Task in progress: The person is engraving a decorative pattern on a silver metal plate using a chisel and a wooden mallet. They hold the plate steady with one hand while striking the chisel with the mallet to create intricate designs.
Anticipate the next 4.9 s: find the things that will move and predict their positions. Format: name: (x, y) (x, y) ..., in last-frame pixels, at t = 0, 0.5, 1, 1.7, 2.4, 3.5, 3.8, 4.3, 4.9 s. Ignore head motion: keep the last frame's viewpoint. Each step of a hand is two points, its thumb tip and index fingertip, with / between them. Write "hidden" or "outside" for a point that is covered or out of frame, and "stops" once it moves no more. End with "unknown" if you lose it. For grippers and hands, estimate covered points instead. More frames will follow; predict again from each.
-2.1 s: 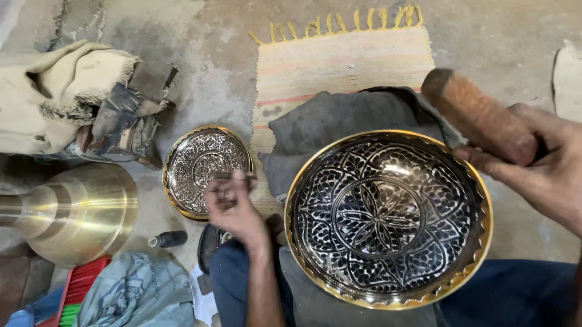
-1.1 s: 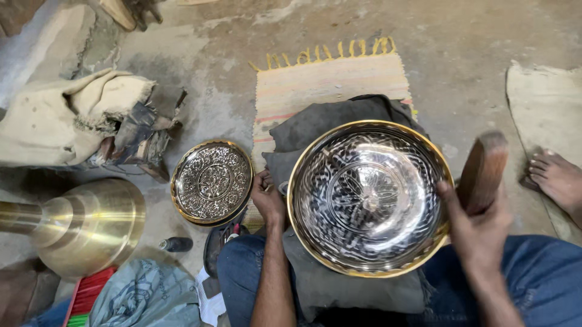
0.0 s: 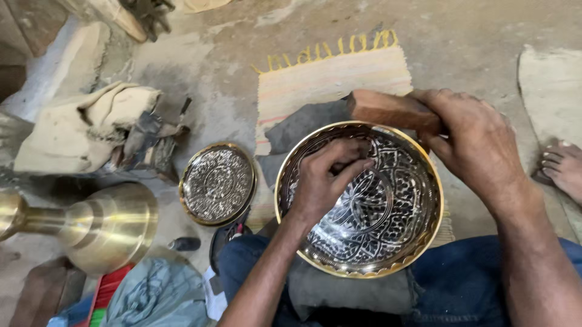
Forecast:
wooden stick mallet: (397, 112) (422, 127) (453, 115) (465, 108) (475, 92) (443, 116) (457, 112) (433, 124) (441, 116)
small metal chisel: (366, 152) (374, 151) (378, 149) (386, 147) (384, 147) (383, 146) (383, 146) (371, 147) (370, 147)
left hand: (368, 165)/(363, 142) (376, 168)/(377, 145) (378, 166)/(381, 141) (383, 163)/(385, 140) (381, 163)/(381, 140) (379, 163)/(380, 139) (380, 164)/(381, 140) (377, 164)/(376, 140) (375, 162)/(376, 138)
right hand: (423, 133)/(420, 97) (428, 140)/(433, 111) (445, 126)/(459, 112) (439, 132)/(445, 119) (444, 120)/(465, 105) (442, 129)/(448, 107) (448, 128)/(459, 105) (441, 141)/(451, 115) (449, 130)/(458, 113)

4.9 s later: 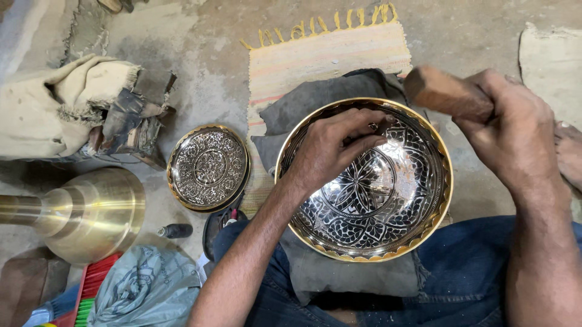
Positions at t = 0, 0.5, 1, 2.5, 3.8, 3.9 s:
wooden stick mallet: (449, 94) (429, 114) (427, 115) (424, 112) (434, 105) (451, 85)
left hand: (380, 143)/(381, 118) (382, 144)/(379, 118) (379, 143)/(375, 120) (376, 141)/(374, 113) (375, 140)/(371, 113) (374, 140)/(369, 113)
right hand: (456, 110)/(468, 91) (450, 127)/(463, 110) (455, 127)/(465, 110) (452, 125)/(463, 101) (455, 131)/(463, 108) (454, 132)/(463, 106)

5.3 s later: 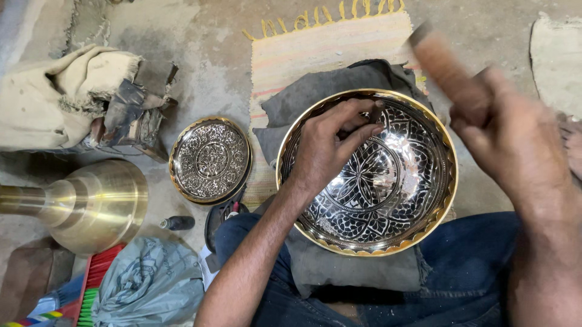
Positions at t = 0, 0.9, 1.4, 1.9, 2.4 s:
wooden stick mallet: (451, 74) (426, 105) (406, 83) (417, 73) (404, 101)
small metal chisel: (376, 113) (372, 117) (365, 116) (365, 119) (363, 124)
left hand: (375, 132)/(372, 106) (374, 130)/(367, 104) (370, 132)/(358, 113) (368, 133)/(361, 109) (369, 131)/(358, 114)
right hand: (461, 125)/(472, 102) (456, 118)/(469, 101) (433, 103)/(443, 78) (445, 86)/(461, 73) (443, 104)/(448, 83)

